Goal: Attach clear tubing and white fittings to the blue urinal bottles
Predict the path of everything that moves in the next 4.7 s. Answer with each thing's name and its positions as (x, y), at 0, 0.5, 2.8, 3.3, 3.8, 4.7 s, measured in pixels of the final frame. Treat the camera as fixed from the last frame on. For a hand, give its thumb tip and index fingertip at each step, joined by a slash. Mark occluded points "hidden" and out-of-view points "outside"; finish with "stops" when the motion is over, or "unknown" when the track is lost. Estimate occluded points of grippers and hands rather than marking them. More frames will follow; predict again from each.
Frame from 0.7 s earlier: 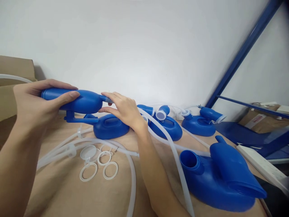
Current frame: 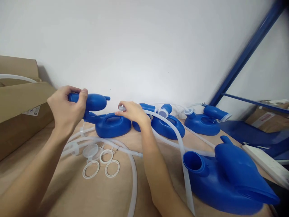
blue funnel receiver: (90, 102) (112, 111) stops
clear tube with cap: (181, 145) (178, 150) (130, 199) (131, 189) (125, 188) (135, 189)
blue urinal bottle: (137, 125) (137, 125) (137, 125) (137, 125) (137, 125) (146, 123)
clear tube with cap: (166, 142) (166, 142) (166, 142) (166, 142) (166, 142) (170, 146)
left hand: (87, 91)/(86, 94) (118, 115)/(113, 109) (52, 118)/(67, 129) (82, 151)/(87, 133) (87, 146)/(90, 134) (148, 119)/(141, 111)
right hand: (114, 112)/(117, 109) (117, 120)/(117, 116) (23, 158)/(4, 161) (225, 121)/(195, 91) (265, 178)/(220, 135) (197, 121)/(179, 124)

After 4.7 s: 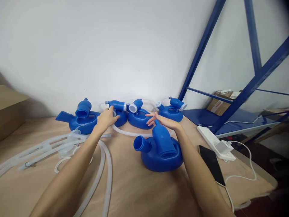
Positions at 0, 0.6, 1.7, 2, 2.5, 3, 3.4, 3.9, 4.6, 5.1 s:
blue urinal bottle: (120, 119) (121, 124) (132, 131) stops
blue funnel receiver: (117, 105) (117, 111) (128, 116) (130, 116) (130, 115) (131, 116) (131, 116) (132, 116) stops
clear tube with cap: (131, 134) (122, 140) (121, 146) (122, 145) (122, 146) (122, 145) stops
blue urinal bottle with funnel: (161, 152) (161, 152) (161, 152) (161, 152) (161, 152) (161, 152) (161, 152) (161, 152) (161, 152) (148, 157)
white plastic ring: (126, 107) (125, 114) (131, 124) (134, 124) (134, 123) (135, 124) (135, 123) (135, 123) stops
translucent white lid: hidden (125, 114) (130, 124) (134, 124) (134, 124) (135, 124) (135, 124) (136, 124) stops
left hand: (119, 115)/(114, 108) (109, 123)/(111, 115) (121, 120)/(120, 116) (123, 120)/(121, 121) (121, 120)/(122, 120) (119, 121)/(123, 121) (121, 120)/(121, 120) (121, 119)/(123, 119) (118, 116)/(115, 117) (116, 116)/(115, 116)
right hand: (154, 111)/(145, 116) (149, 123)/(148, 116) (133, 123)/(133, 120) (135, 123)/(135, 120) (136, 123)/(136, 120) (137, 122)/(136, 121) (137, 122)/(136, 121) (138, 122)/(136, 121) (139, 125)/(137, 122) (140, 125)/(138, 123)

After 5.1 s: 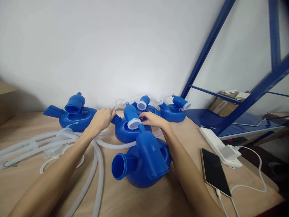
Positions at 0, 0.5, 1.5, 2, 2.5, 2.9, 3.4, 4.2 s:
blue urinal bottle: (130, 131) (133, 130) (138, 130) (137, 131) (132, 132) stops
blue funnel receiver: (131, 115) (136, 114) (143, 118) (142, 118) (137, 117) (137, 116) (135, 115) (133, 113)
clear tube with cap: (118, 146) (127, 141) stops
white plastic ring: hidden (115, 115) (123, 118) (103, 136) (74, 161) stops
white plastic ring: (134, 124) (140, 123) (150, 127) (149, 126) (144, 126) (144, 124) (143, 119) (140, 115)
translucent white lid: (135, 124) (141, 124) (150, 127) (150, 127) (144, 126) (144, 125) (144, 119) (149, 119)
left hand: (112, 112)/(112, 113) (107, 104)/(100, 96) (129, 118)/(119, 123) (115, 118)/(101, 122) (83, 119)/(79, 115) (132, 124)/(137, 108) (134, 121)/(134, 107) (133, 119)/(131, 104)
right hand: (138, 124)/(136, 121) (142, 124)/(141, 121) (150, 125)/(147, 124) (149, 124)/(146, 124) (147, 130)/(139, 106) (140, 125)/(135, 118) (140, 124)/(143, 116) (144, 125)/(145, 116)

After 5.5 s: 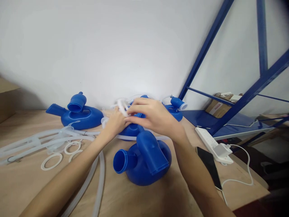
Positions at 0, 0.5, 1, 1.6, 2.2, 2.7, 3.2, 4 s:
white plastic ring: (122, 108) (81, 142) (81, 142) (81, 142) (81, 142) (81, 142) hidden hidden
right hand: (124, 115)/(126, 117) (123, 116)/(120, 115) (138, 124)/(137, 122) (137, 124)/(139, 124) (138, 124)/(140, 123) (148, 113)/(147, 113) (135, 119)/(137, 115) (142, 115)/(146, 120)

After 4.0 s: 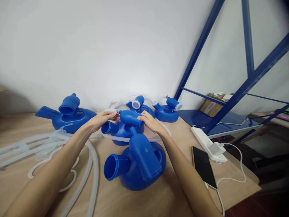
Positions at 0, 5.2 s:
clear tube with cap: (122, 139) (118, 144)
left hand: (120, 112)/(119, 117) (61, 118)/(70, 112)
right hand: (137, 116)/(142, 120) (160, 123)/(155, 114)

